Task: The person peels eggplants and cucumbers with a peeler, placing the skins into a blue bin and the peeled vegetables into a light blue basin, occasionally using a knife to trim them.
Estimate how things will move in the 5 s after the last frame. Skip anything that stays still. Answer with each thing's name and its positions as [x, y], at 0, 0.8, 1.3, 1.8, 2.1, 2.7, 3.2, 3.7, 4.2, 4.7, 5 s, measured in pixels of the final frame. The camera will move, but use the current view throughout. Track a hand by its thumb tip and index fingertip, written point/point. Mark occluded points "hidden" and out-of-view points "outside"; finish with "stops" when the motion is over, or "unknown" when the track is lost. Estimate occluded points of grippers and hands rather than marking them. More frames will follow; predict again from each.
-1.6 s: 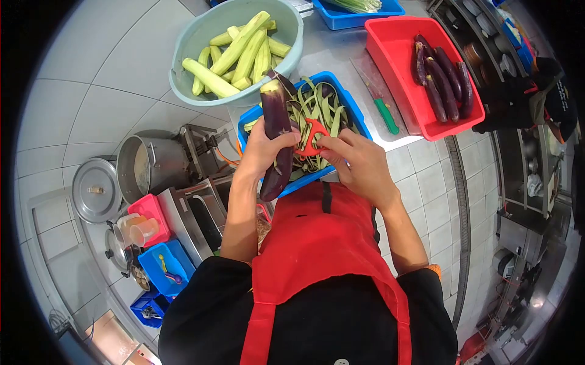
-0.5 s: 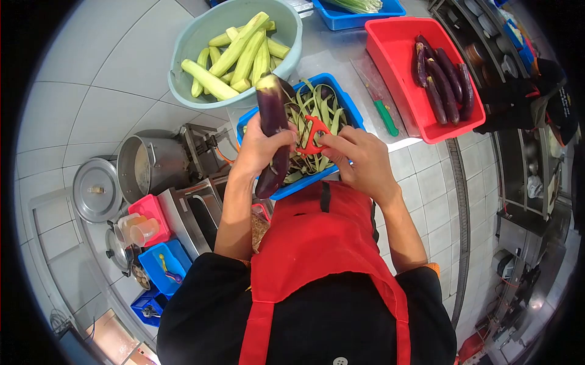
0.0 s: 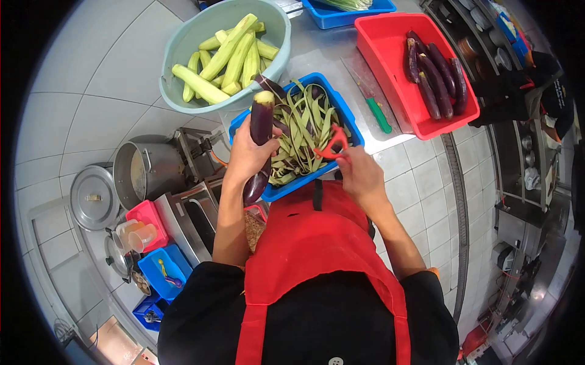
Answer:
red peeler: [335, 145] [298, 104] [279, 136] [302, 108] [280, 87] [277, 136] [295, 147] [289, 88] [273, 191] [292, 134] [291, 85]
long curved eggplant: [260, 146] [281, 144] [261, 118] [269, 124] [276, 140] [238, 101] [250, 115] [271, 148] [228, 109] [260, 92] [263, 106]
left hand: [280, 137]/[272, 120] [260, 109]/[289, 113] [223, 88]/[250, 84] [235, 83]/[272, 92] [256, 98]/[286, 97] [189, 83]/[225, 72] [214, 75]/[252, 76] [249, 92]/[281, 85] [178, 91]/[213, 77] [217, 79]/[256, 75] [232, 90]/[269, 85]
right hand: [340, 159]/[345, 150] [308, 125]/[307, 110] [293, 152]/[290, 137] [315, 128]/[310, 113] [302, 106]/[297, 93] [287, 155]/[282, 139] [312, 152]/[306, 138] [306, 112]/[304, 92] [294, 193]/[289, 182] [286, 149]/[292, 132] [302, 111]/[297, 88]

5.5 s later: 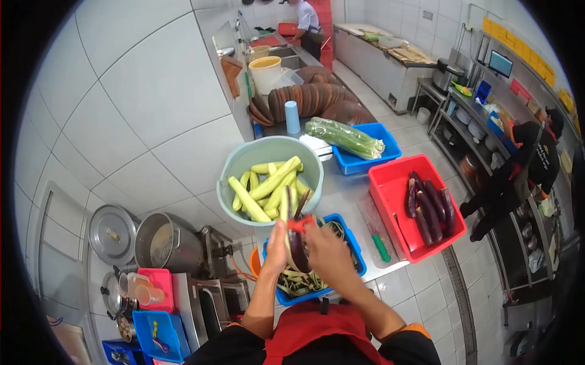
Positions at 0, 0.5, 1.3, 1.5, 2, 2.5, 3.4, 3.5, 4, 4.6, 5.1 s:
red peeler: [301, 224] [325, 264] [300, 223] [301, 268] [307, 222] [334, 262] [323, 237] [320, 231] [325, 241] [335, 232] [315, 224]
long curved eggplant: [292, 233] [281, 229] [288, 237] [274, 232] [299, 234] [276, 229] [275, 231] [282, 234] [283, 271] [287, 265] [298, 252]
left hand: [276, 218]/[291, 214] [263, 208]/[288, 204] [278, 226]/[284, 213] [255, 215]/[274, 213] [282, 216]/[300, 212] [258, 209]/[279, 206] [258, 215]/[281, 210] [273, 224]/[285, 212] [287, 271]/[293, 252] [287, 258]/[295, 247] [291, 227]/[302, 227]
right hand: [311, 238]/[309, 228] [333, 274]/[331, 264] [307, 235]/[306, 226] [309, 281]/[306, 271] [317, 237]/[316, 229] [343, 269]/[342, 264] [322, 244]/[326, 234] [328, 239]/[329, 231] [337, 238]/[326, 236] [343, 230]/[340, 224] [320, 236]/[320, 228]

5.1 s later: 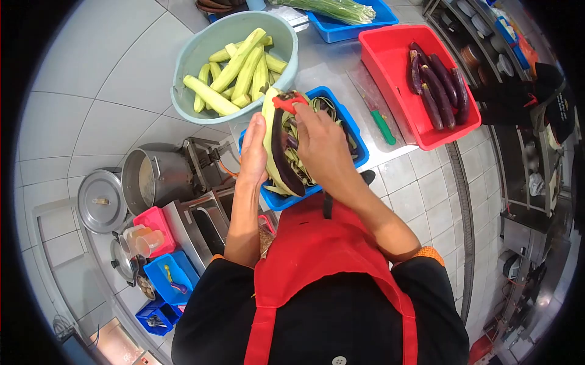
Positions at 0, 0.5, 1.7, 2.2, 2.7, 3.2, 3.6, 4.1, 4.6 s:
red peeler: [291, 103] [306, 160] [276, 140] [303, 146] [270, 89] [289, 187] [271, 84] [295, 165] [301, 109]
long curved eggplant: [277, 144] [231, 126] [254, 128] [250, 139] [268, 147] [243, 127] [278, 145] [248, 126] [268, 135]
left hand: [260, 114]/[276, 110] [203, 106]/[225, 96] [227, 95]/[242, 96] [220, 101]/[249, 99] [241, 96]/[264, 96] [199, 106]/[219, 98] [242, 91]/[268, 80] [204, 100]/[225, 88] [218, 89]/[262, 83]
right hand: [300, 119]/[299, 107] [321, 170]/[316, 160] [300, 159]/[297, 152] [318, 146]/[317, 141] [282, 104]/[282, 98] [304, 189]/[306, 184] [287, 105]/[285, 98] [311, 178]/[313, 174] [315, 127]/[313, 115]

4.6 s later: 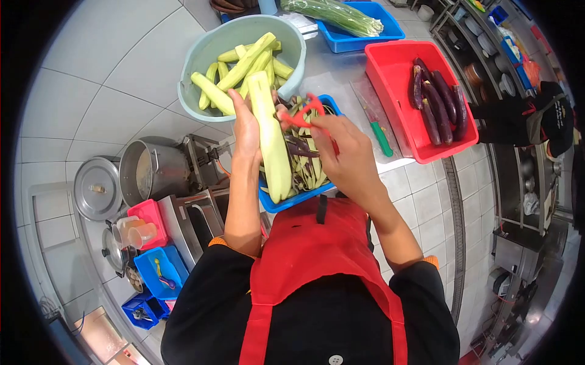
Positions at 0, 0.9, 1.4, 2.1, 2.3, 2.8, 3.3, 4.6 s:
red peeler: [304, 114] [286, 131] [327, 146] [284, 92] [294, 94] [294, 101] [299, 155] [328, 116]
long curved eggplant: [271, 137] [280, 142] [258, 133] [276, 156] [282, 156] [280, 152] [252, 110] [270, 160]
left hand: [226, 87]/[269, 86] [246, 92]/[266, 89] [227, 83]/[252, 89] [254, 96]/[286, 96] [262, 96]/[294, 101] [257, 87]/[286, 90] [207, 80]/[236, 72] [228, 150]/[282, 128]
right hand: [316, 132]/[315, 120] [301, 146]/[300, 139] [337, 152]/[334, 151] [294, 111]/[292, 96] [304, 112]/[300, 99] [301, 122]/[298, 107] [310, 174]/[306, 161] [309, 160]/[314, 112]

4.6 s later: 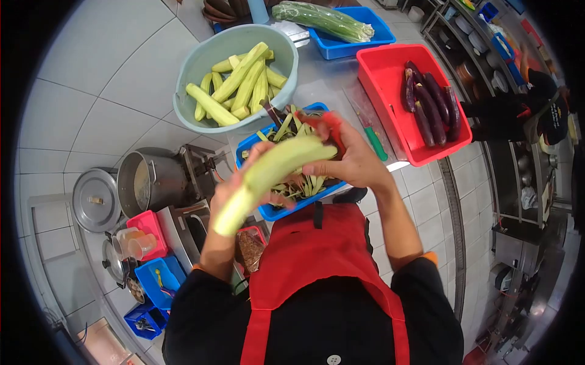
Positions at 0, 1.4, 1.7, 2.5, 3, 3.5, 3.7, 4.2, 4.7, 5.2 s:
red peeler: [322, 126] [305, 148] [311, 144] [316, 144] [307, 147] [313, 150] [305, 161] [312, 152] [302, 136] [318, 153]
long curved eggplant: [267, 171] [263, 196] [260, 196] [261, 198] [259, 201] [259, 198] [266, 180] [260, 174] [246, 189] [204, 79]
left hand: [226, 162]/[277, 139] [280, 179]/[277, 165] [266, 169]/[276, 157] [264, 169]/[277, 161] [263, 162]/[282, 160] [276, 178]/[283, 167] [284, 188]/[280, 162] [277, 183]/[273, 158] [276, 175]/[268, 149] [232, 74]/[224, 52]
right hand: [305, 170]/[307, 122] [282, 145]/[304, 140] [288, 136]/[310, 137] [293, 135]/[314, 137] [285, 136]/[310, 138] [289, 140]/[312, 140] [284, 144]/[309, 148] [289, 140]/[314, 144] [285, 151]/[312, 126] [333, 179]/[338, 146]

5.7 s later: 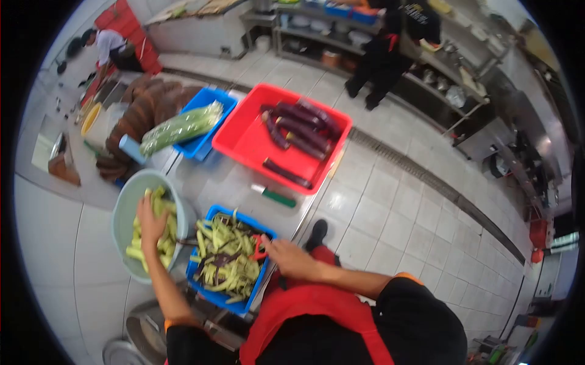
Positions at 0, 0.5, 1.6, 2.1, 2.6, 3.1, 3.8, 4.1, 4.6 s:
red peeler: [260, 247] [339, 197] [160, 227] [182, 273] [179, 262] [189, 289] [164, 275] [222, 304] [162, 247]
long curved eggplant: [151, 224] [157, 234] stops
long thick eggplant: [304, 134] [302, 132] [195, 267] [178, 263] [188, 279] [181, 282] [182, 282] [157, 278] [190, 280]
left hand: [167, 210]/[152, 190] [319, 126]/[305, 134] [179, 270]/[185, 251] [163, 271]/[173, 253] [164, 277]/[180, 267] [157, 280]/[167, 265] [156, 280]/[167, 264] [139, 282]/[149, 266] [163, 263]/[180, 253]
right hand: [279, 256]/[266, 234] [340, 207]/[344, 187] [175, 237]/[165, 225] [197, 272]/[186, 263] [197, 268]/[185, 261] [205, 288]/[195, 283] [178, 274]/[170, 268] [232, 299]/[223, 295] [177, 252]/[169, 244]

